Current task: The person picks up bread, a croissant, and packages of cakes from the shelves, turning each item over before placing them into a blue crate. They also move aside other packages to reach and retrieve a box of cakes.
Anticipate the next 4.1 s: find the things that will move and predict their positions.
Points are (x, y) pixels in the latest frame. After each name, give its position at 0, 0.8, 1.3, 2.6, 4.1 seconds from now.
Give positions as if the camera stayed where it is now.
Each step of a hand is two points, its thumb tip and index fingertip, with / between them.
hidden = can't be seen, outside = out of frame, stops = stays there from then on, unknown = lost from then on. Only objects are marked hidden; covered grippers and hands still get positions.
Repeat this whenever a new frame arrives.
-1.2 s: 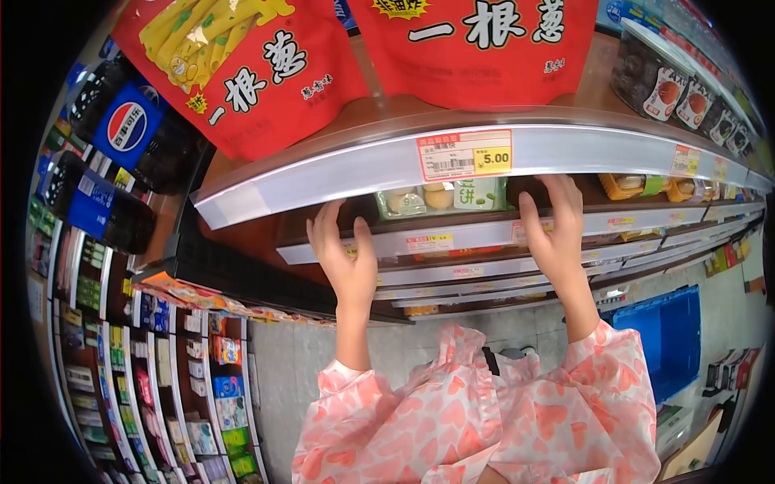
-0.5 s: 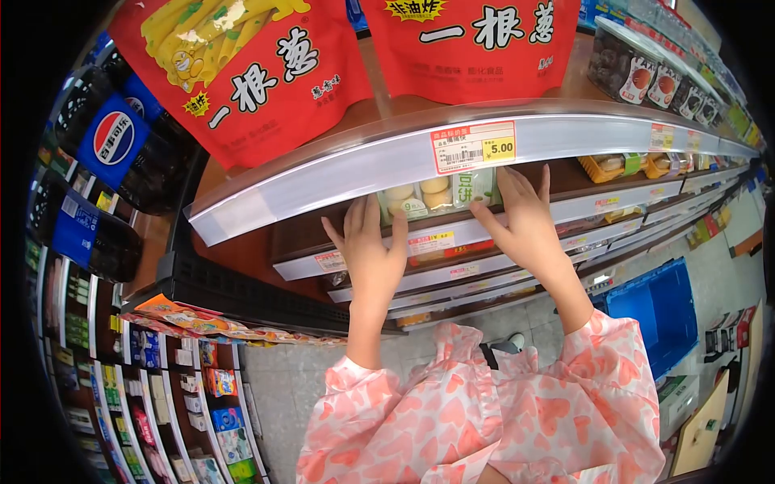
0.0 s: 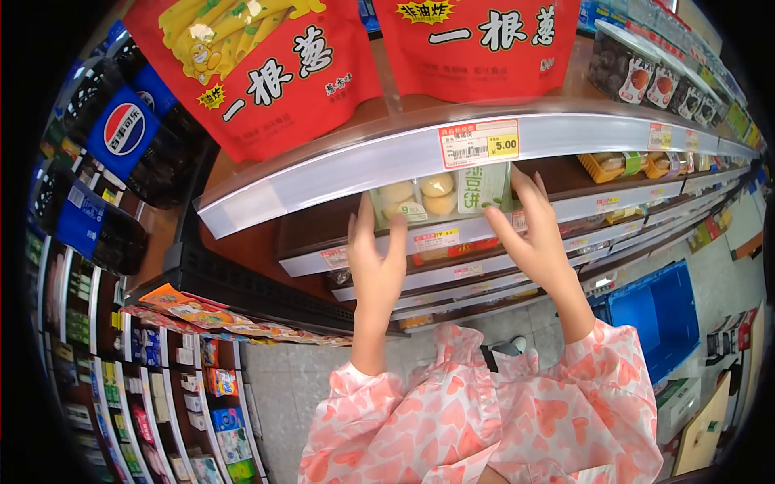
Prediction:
green package of mung bean cakes: (441, 195) (468, 246) (488, 261) (498, 272) (644, 278)
left hand: (399, 214)/(372, 186) (424, 275)/(402, 243) (444, 284)/(426, 251) (469, 310)/(442, 257) (640, 298)/(629, 268)
right hand: (490, 212)/(505, 167) (515, 276)/(526, 232) (535, 287)/(548, 248) (547, 287)/(556, 256) (668, 285)/(664, 269)

